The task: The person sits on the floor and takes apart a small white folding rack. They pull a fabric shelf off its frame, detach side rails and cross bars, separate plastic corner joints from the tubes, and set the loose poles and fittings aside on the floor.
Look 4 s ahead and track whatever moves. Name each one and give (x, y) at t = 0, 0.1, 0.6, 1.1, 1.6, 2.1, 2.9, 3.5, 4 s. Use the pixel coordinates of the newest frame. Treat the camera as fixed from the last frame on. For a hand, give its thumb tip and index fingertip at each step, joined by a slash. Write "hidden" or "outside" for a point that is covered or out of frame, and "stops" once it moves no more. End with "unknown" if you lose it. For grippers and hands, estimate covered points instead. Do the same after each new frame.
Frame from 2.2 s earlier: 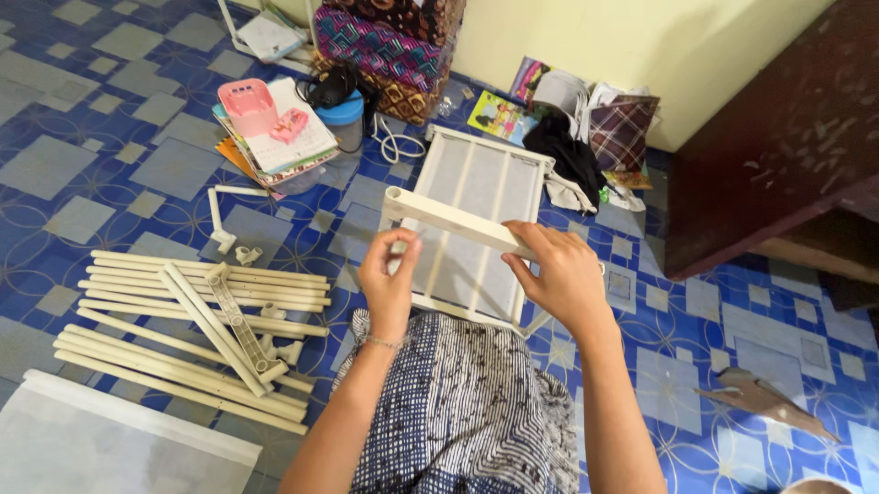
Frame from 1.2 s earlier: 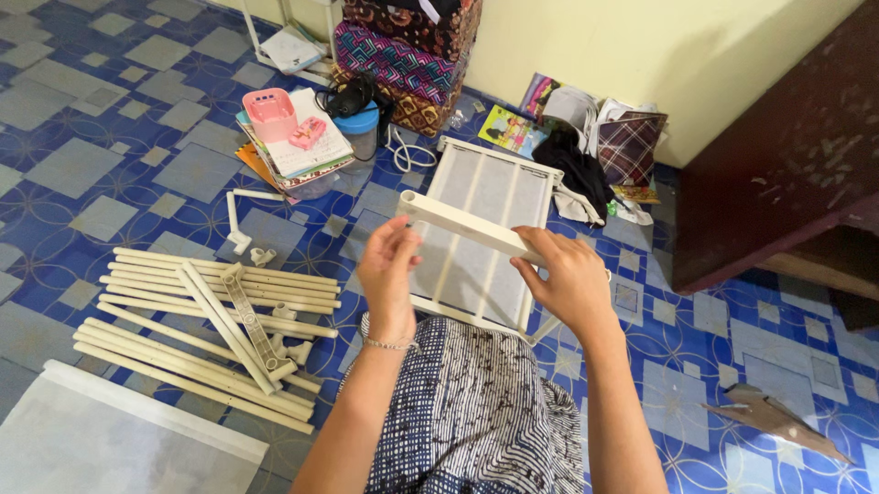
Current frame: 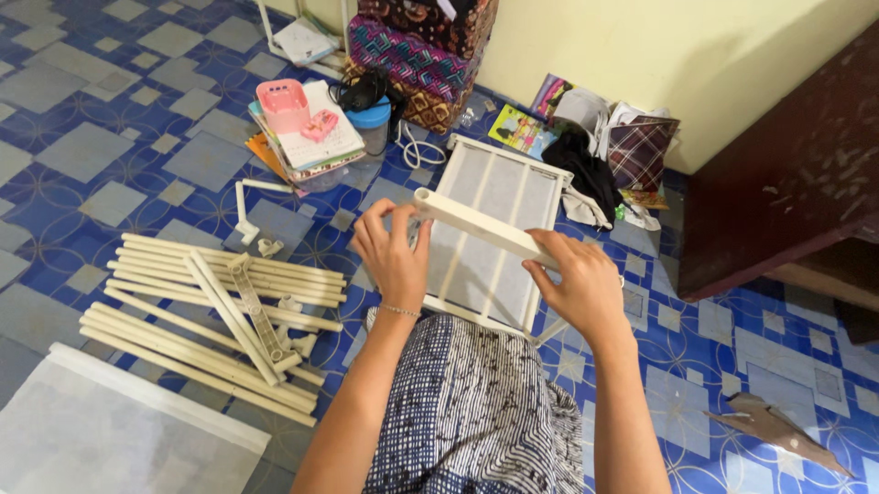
white plastic rack frame with fabric shelf: (490, 229) (490, 231) (490, 226) (486, 228) (488, 228) (489, 229) (487, 232) (479, 215) (479, 215)
crumpled piece of clear tape: hidden hidden hidden hidden hidden hidden hidden (361, 253) (392, 225)
left hand: (431, 227)/(413, 213) (428, 227)/(421, 220) (397, 235)/(393, 233) (394, 246)/(387, 244) (406, 233)/(400, 223) (410, 260)/(403, 257) (416, 253)/(418, 247) (365, 258)/(360, 247) (397, 247)/(386, 217)
right hand: (526, 263)/(532, 236) (525, 263)/(532, 236) (526, 257)/(535, 233) (524, 261)/(533, 236) (525, 260)/(534, 237) (525, 261)/(534, 236) (523, 263)/(532, 239) (477, 278)/(475, 267) (415, 253)/(419, 249)

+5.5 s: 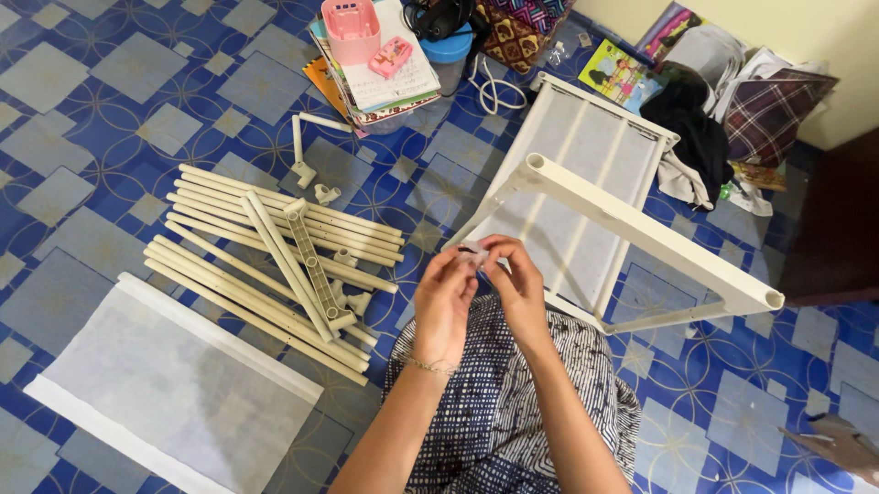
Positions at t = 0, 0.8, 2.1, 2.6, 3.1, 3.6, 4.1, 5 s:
crumpled piece of clear tape: (472, 255) (493, 274) (527, 276) (539, 271) (541, 279) (536, 276) (513, 279) (472, 259)
left hand: (463, 263)/(462, 247) (456, 277)/(459, 247) (510, 283)/(537, 266) (515, 280)/(542, 262) (537, 284)/(556, 275) (514, 282)/(542, 266) (512, 284)/(521, 274) (459, 268)/(480, 247)
right hand: (489, 265)/(491, 264) (506, 282)/(510, 275) (599, 220)/(606, 216) (591, 266)/(597, 262) (554, 287)/(553, 275) (553, 297)/(556, 288) (530, 289)/(560, 271) (520, 179)/(517, 177)

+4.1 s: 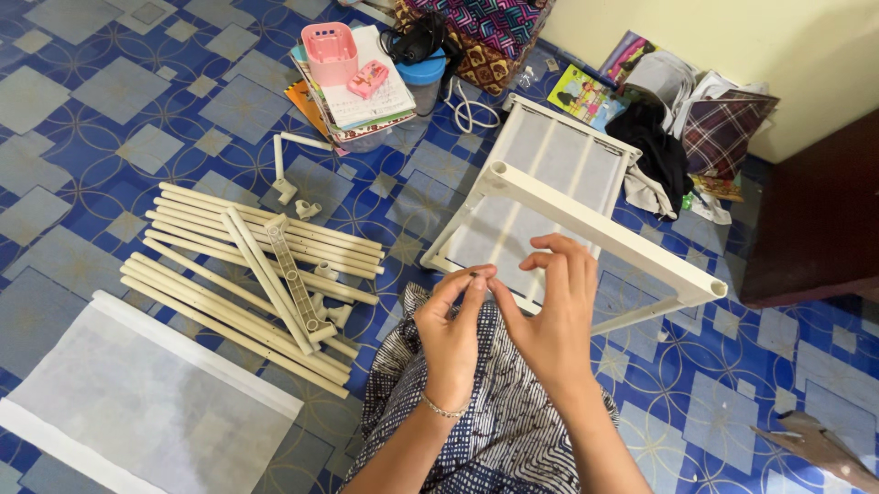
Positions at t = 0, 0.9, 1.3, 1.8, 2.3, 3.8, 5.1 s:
crumpled piece of clear tape: (481, 277) (444, 261) (444, 262) (463, 259) (477, 252) (452, 267) (446, 265)
left hand: (481, 282)/(490, 273) (432, 269)/(452, 250) (429, 272)/(452, 250) (449, 268)/(471, 250) (461, 259)/(483, 250) (451, 275)/(453, 258) (440, 272)/(447, 261)
right hand: (497, 286)/(523, 267) (486, 185)/(483, 183) (494, 197)/(497, 193) (532, 201)/(533, 200) (491, 253)/(486, 240) (490, 196)/(485, 178) (479, 241)/(488, 226)

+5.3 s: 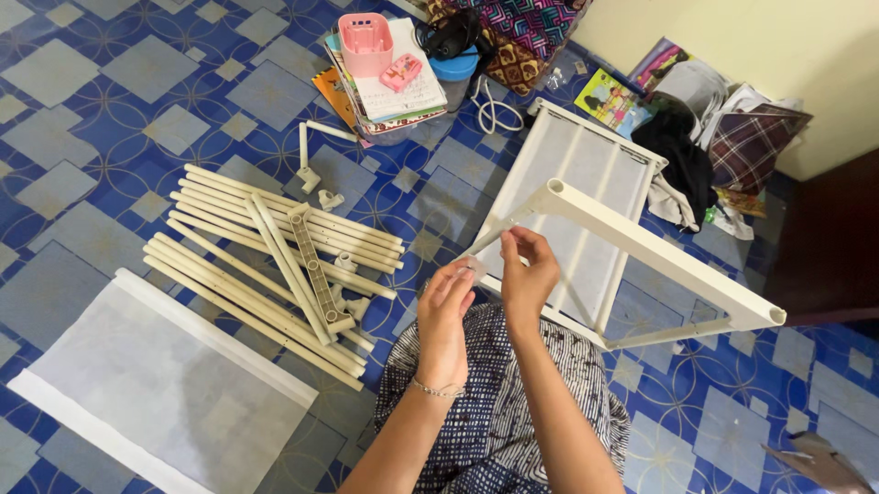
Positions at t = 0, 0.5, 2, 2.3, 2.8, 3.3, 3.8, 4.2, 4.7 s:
crumpled piece of clear tape: (471, 269) (472, 271) (458, 264) (459, 267) (459, 268) (465, 268) (477, 265) (493, 262) (502, 274)
left hand: (466, 276)/(470, 264) (469, 277)/(473, 265) (452, 267)/(459, 264) (452, 268)/(459, 266) (451, 271)/(459, 268) (458, 271)/(465, 269) (465, 270)/(470, 265) (487, 272)/(494, 261) (501, 275)/(493, 272)
right hand: (507, 235)/(515, 230) (510, 234)/(511, 238) (525, 215)/(534, 209) (513, 222)/(541, 219) (529, 217)/(521, 206) (534, 219)/(525, 213) (515, 258)/(519, 247) (514, 276)/(530, 245) (516, 273)/(543, 251)

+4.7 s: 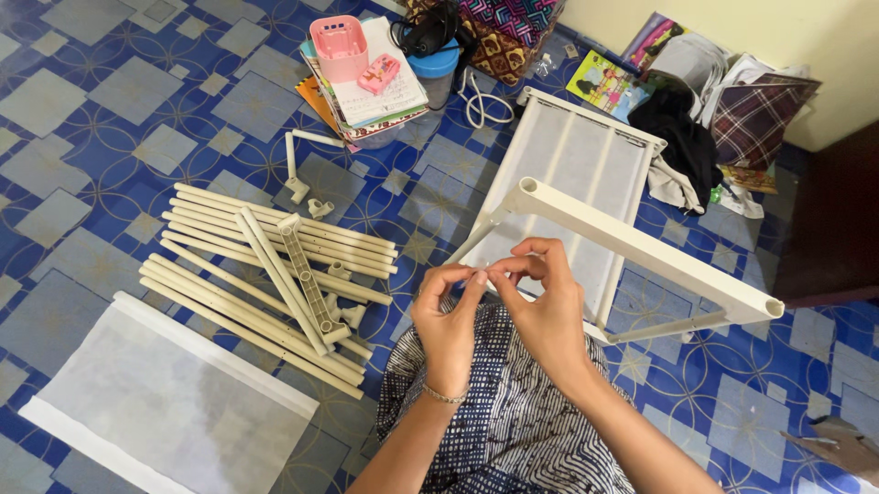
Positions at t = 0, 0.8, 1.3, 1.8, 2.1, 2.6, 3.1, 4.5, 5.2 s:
crumpled piece of clear tape: (483, 274) (452, 270) (451, 266) (451, 268) (451, 268) (468, 198) (483, 196) (479, 197) (492, 194)
left hand: (483, 276)/(475, 273) (453, 274)/(455, 261) (450, 272)/(454, 261) (449, 273)/(454, 262) (448, 274)/(453, 263) (473, 231)/(463, 193) (482, 230)/(477, 191) (492, 228)/(469, 190) (515, 217)/(481, 191)
right hand: (497, 273)/(522, 248) (509, 212)/(502, 191) (528, 210)/(500, 188) (519, 208)/(510, 185) (501, 211)/(499, 184) (484, 270)/(519, 211) (477, 277)/(514, 212) (536, 252)/(543, 239) (547, 212)/(566, 181)

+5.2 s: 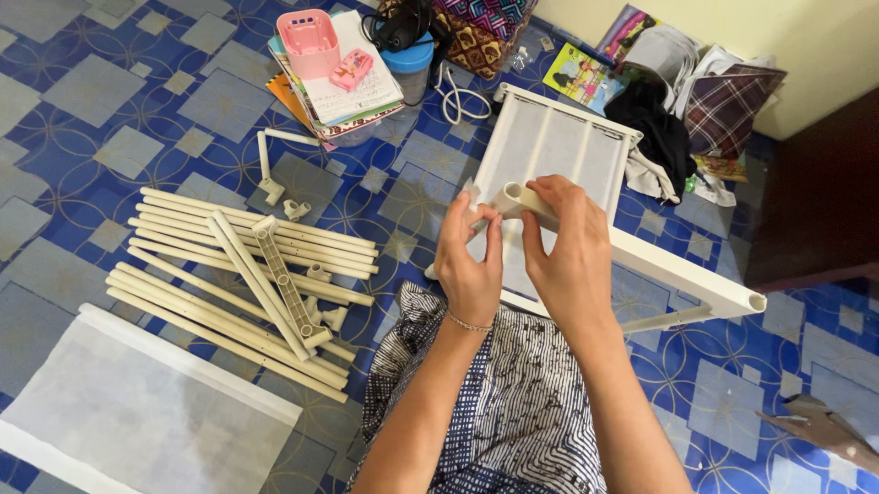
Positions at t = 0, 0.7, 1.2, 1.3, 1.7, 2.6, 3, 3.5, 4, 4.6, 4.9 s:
crumpled piece of clear tape: (471, 196) (471, 193) (446, 213) (460, 224) (528, 294) (602, 356) (607, 356) (595, 321) (595, 312) (603, 315) (601, 317)
left hand: (496, 219)/(460, 193) (484, 213)/(465, 185) (474, 252)/(440, 213) (484, 266)/(453, 223) (524, 328)/(520, 288) (568, 354)/(585, 348) (590, 353)/(600, 352) (598, 323)/(594, 331) (592, 318)/(594, 315) (602, 322)/(602, 312) (599, 325)/(600, 315)
right hand: (527, 213)/(544, 183) (529, 218)/(551, 190) (510, 260)/(518, 231) (506, 275)/(507, 251) (576, 317)/(583, 309) (626, 360)/(639, 355) (620, 370)/(633, 357) (682, 337)/(674, 313) (699, 305)/(685, 301) (700, 304)/(688, 312) (702, 303)/(692, 311)

